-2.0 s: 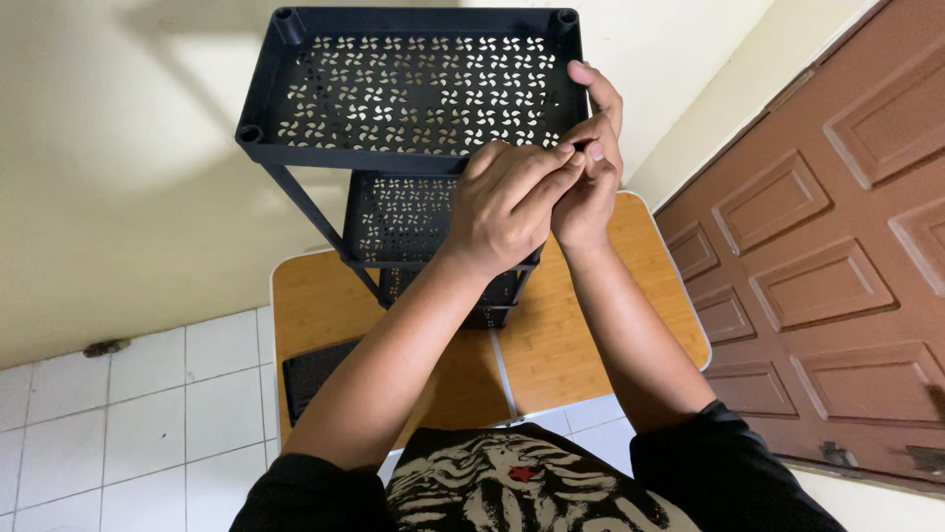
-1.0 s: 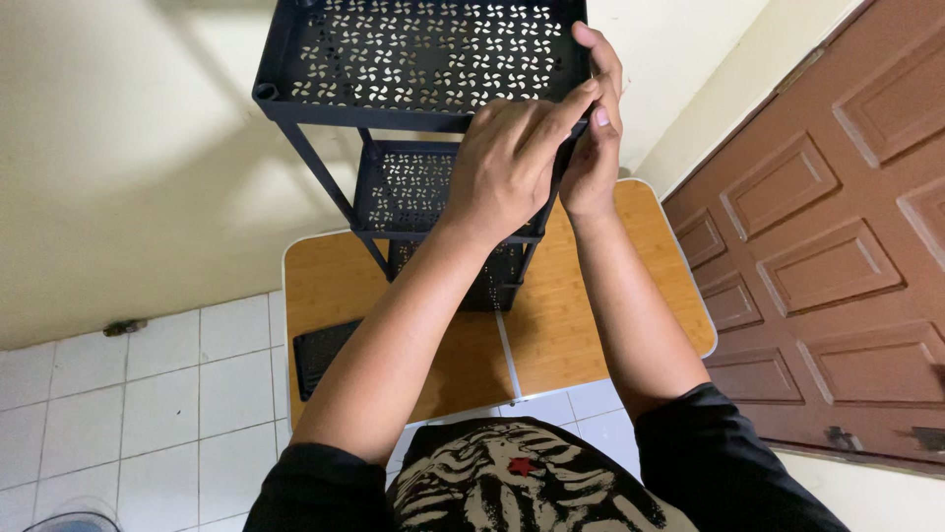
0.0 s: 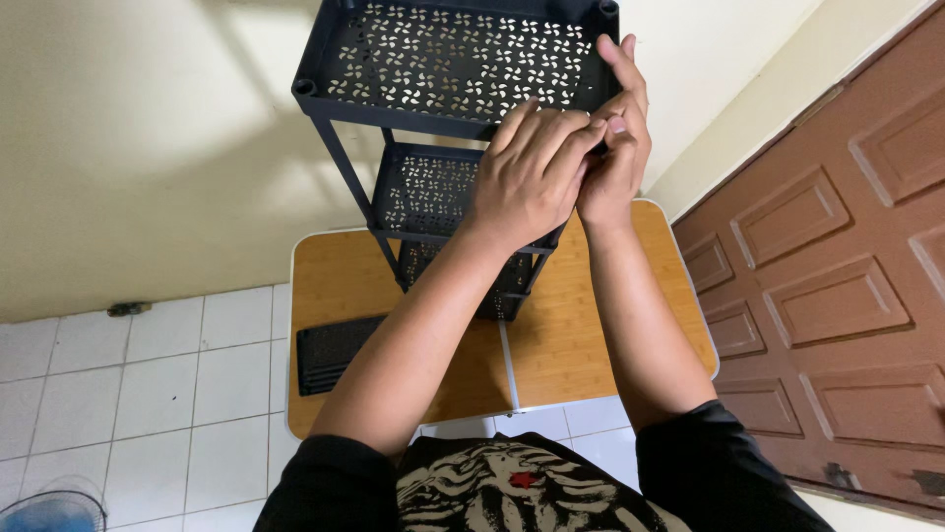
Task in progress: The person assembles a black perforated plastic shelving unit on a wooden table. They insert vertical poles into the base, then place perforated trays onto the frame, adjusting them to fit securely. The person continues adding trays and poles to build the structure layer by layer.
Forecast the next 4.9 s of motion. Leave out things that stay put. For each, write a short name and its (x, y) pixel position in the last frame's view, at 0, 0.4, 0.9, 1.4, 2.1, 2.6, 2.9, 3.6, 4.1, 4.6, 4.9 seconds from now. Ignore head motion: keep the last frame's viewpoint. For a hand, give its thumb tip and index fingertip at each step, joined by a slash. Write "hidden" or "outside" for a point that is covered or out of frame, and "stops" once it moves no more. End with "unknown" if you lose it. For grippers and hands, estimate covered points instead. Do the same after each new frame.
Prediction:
black perforated plastic shelving unit: (446, 168) (448, 173) (448, 178) (446, 177) (452, 164) (450, 162) (449, 161) (446, 173) (451, 172) (456, 162) (499, 164)
left hand: (588, 150)/(596, 123) (591, 160)/(605, 136) (591, 178)/(606, 151) (589, 172)/(601, 144) (583, 149)/(590, 130) (586, 147)/(592, 124) (584, 149)/(592, 126) (588, 174)/(602, 147) (588, 167)/(603, 142) (576, 160)/(602, 118) (509, 125)/(521, 69)
right hand: (628, 116)/(591, 130) (636, 129)/(594, 142) (632, 144)/(598, 158) (628, 139)/(590, 150) (617, 121)/(587, 136) (634, 125)/(582, 126) (623, 121)/(583, 131) (632, 144)/(591, 154) (631, 134)/(594, 149) (630, 113)/(596, 125) (640, 104)/(598, 115)

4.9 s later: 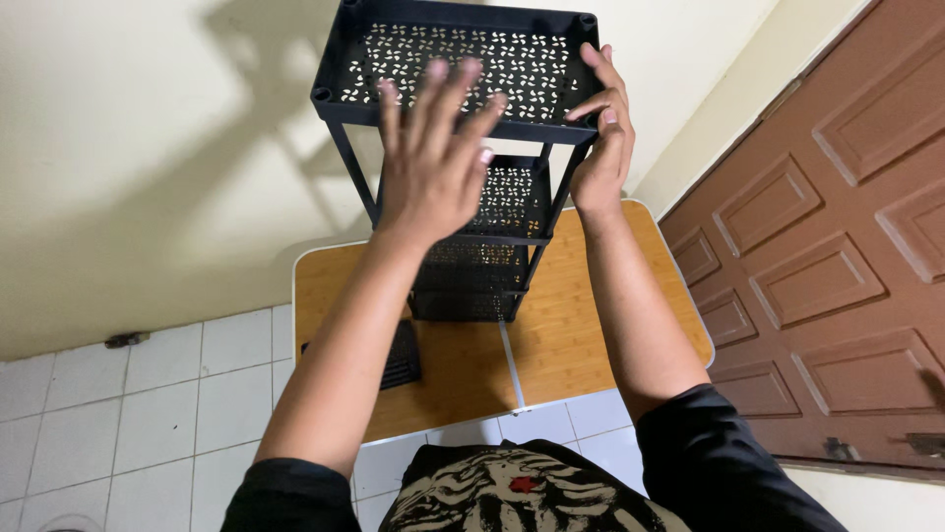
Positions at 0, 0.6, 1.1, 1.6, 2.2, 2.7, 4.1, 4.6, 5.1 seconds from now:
black perforated plastic shelving unit: (481, 174) (466, 176) (471, 171) (481, 174) (485, 176) (487, 178) (493, 190) stops
left hand: (488, 136)/(496, 83) (308, 102)/(331, 67) (338, 85)/(345, 40) (380, 113)/(388, 92) (375, 104)/(394, 89) (391, 107)/(408, 90) (409, 135)/(410, 113) (405, 147)/(407, 122) (410, 151)/(412, 130)
right hand: (613, 111)/(574, 122) (619, 102)/(589, 117) (639, 73)/(603, 89) (658, 68)/(614, 74) (662, 83)/(635, 99) (549, 111)/(542, 103) (425, 164)/(426, 137) (419, 176)/(423, 148) (426, 180)/(428, 153)

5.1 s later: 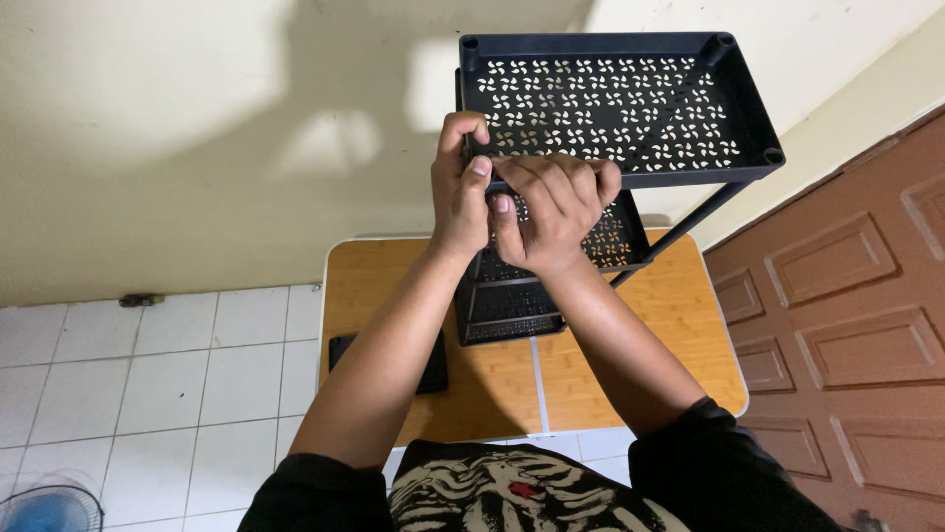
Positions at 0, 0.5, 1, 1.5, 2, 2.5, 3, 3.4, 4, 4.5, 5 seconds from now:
black perforated plastic shelving unit: (558, 210) (562, 204) (557, 189) (553, 187) (557, 194) (562, 195) (570, 190) stops
left hand: (484, 158)/(484, 138) (485, 143)/(486, 124) (485, 121)/(492, 99) (441, 99)/(433, 54) (458, 65)/(462, 20) (484, 78)/(495, 46) (524, 110)/(534, 76) (536, 130)/(537, 97) (566, 134)/(550, 92) (562, 152)/(550, 103) (556, 150)/(551, 107)
right hand: (499, 188)/(503, 162) (499, 175)/(505, 152) (492, 163)/(502, 133) (473, 162)/(513, 136) (498, 172)/(542, 162) (551, 189)/(585, 158) (627, 184)/(646, 131) (654, 177)/(671, 114) (666, 155)/(689, 115) (666, 156)/(685, 115) (675, 156)/(691, 117)

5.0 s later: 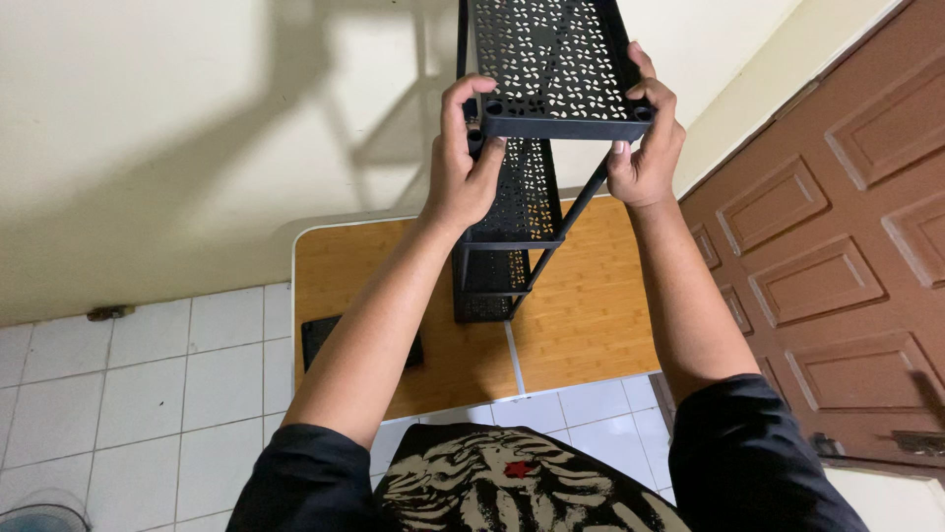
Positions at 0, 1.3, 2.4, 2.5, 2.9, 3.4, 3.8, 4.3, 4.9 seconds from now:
left hand: (500, 131)/(489, 85) (520, 125)/(479, 80) (469, 116)/(473, 122) (470, 116)/(474, 125) (463, 108)/(422, 39) (461, 113)/(477, 83) (462, 116)/(475, 90) (457, 104)/(473, 69) (474, 96)/(478, 102)
right hand: (619, 131)/(634, 89) (616, 131)/(627, 91) (634, 106)/(608, 129) (642, 109)/(609, 130) (647, 105)/(605, 125) (650, 121)/(598, 121) (643, 116)/(595, 120) (612, 109)/(579, 90) (622, 102)/(595, 96)

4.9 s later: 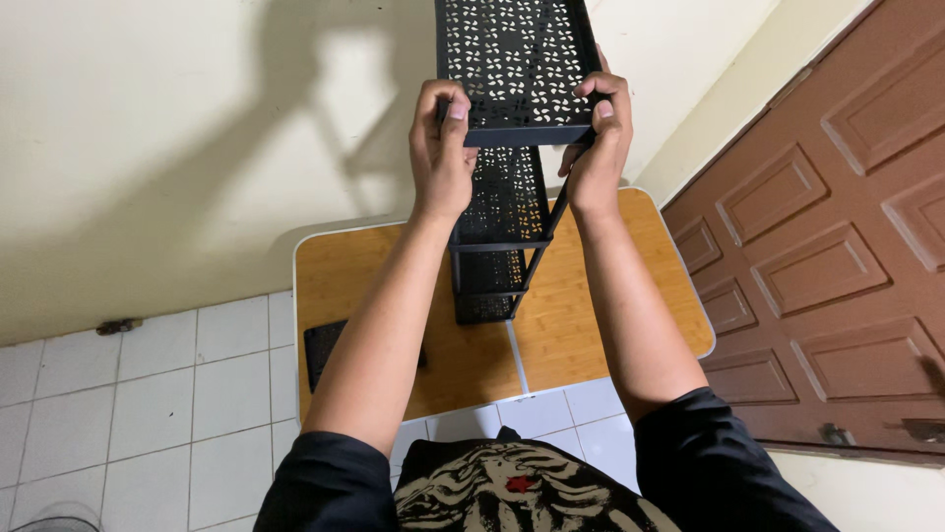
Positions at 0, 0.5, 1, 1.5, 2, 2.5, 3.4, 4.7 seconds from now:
black perforated plastic shelving unit: (502, 168) (507, 184) (506, 180) (504, 169) (504, 158) (500, 153) (506, 154) (498, 144)
left hand: (462, 101)/(467, 107) (457, 128)/(465, 131) (458, 124)/(463, 127) (459, 108)/(468, 110) (481, 99)/(490, 87) (556, 135)/(526, 66) (444, 44)/outside (412, 73)/(434, 38)
right hand: (611, 101)/(584, 97) (626, 126)/(600, 149) (622, 123)/(600, 144) (613, 107)/(583, 129) (626, 83)/(602, 106) (643, 82)/(635, 50) (524, 137)/(550, 137) (617, 70)/(611, 50)

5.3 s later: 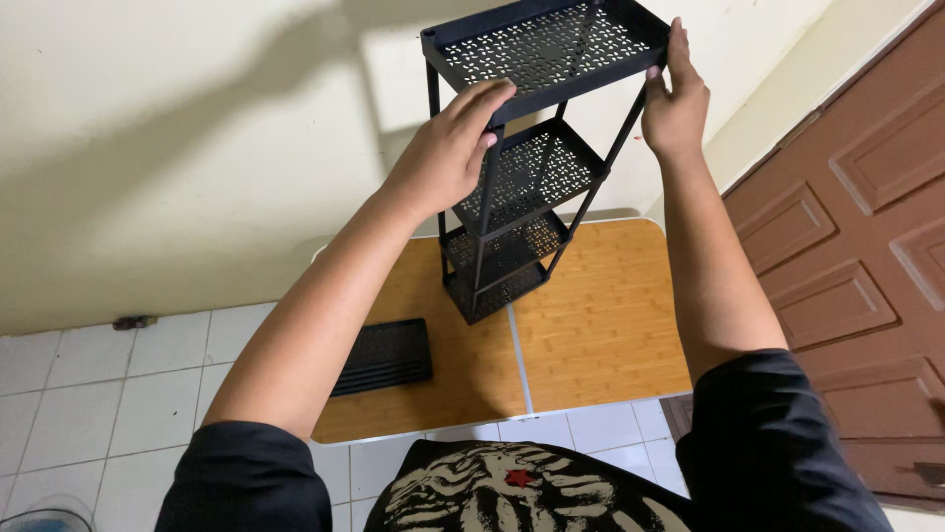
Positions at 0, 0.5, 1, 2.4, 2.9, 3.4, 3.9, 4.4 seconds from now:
black perforated plastic shelving unit: (524, 160) (513, 164) (500, 164) (487, 173) (488, 175) (494, 163) (495, 165) (498, 171)
left hand: (495, 136)/(513, 81) (530, 140)/(546, 91) (558, 148)/(564, 99) (546, 136)/(518, 116) (532, 101)/(553, 78) (478, 82)/(488, 77) (444, 106)/(462, 66) (440, 113)/(460, 103)
right hand: (654, 67)/(678, 13) (588, 63)/(625, 12) (567, 66)/(590, 31) (589, 77)/(555, 47) (569, 87)/(534, 66) (590, 95)/(563, 112) (591, 97)/(562, 116) (600, 105)/(568, 127)

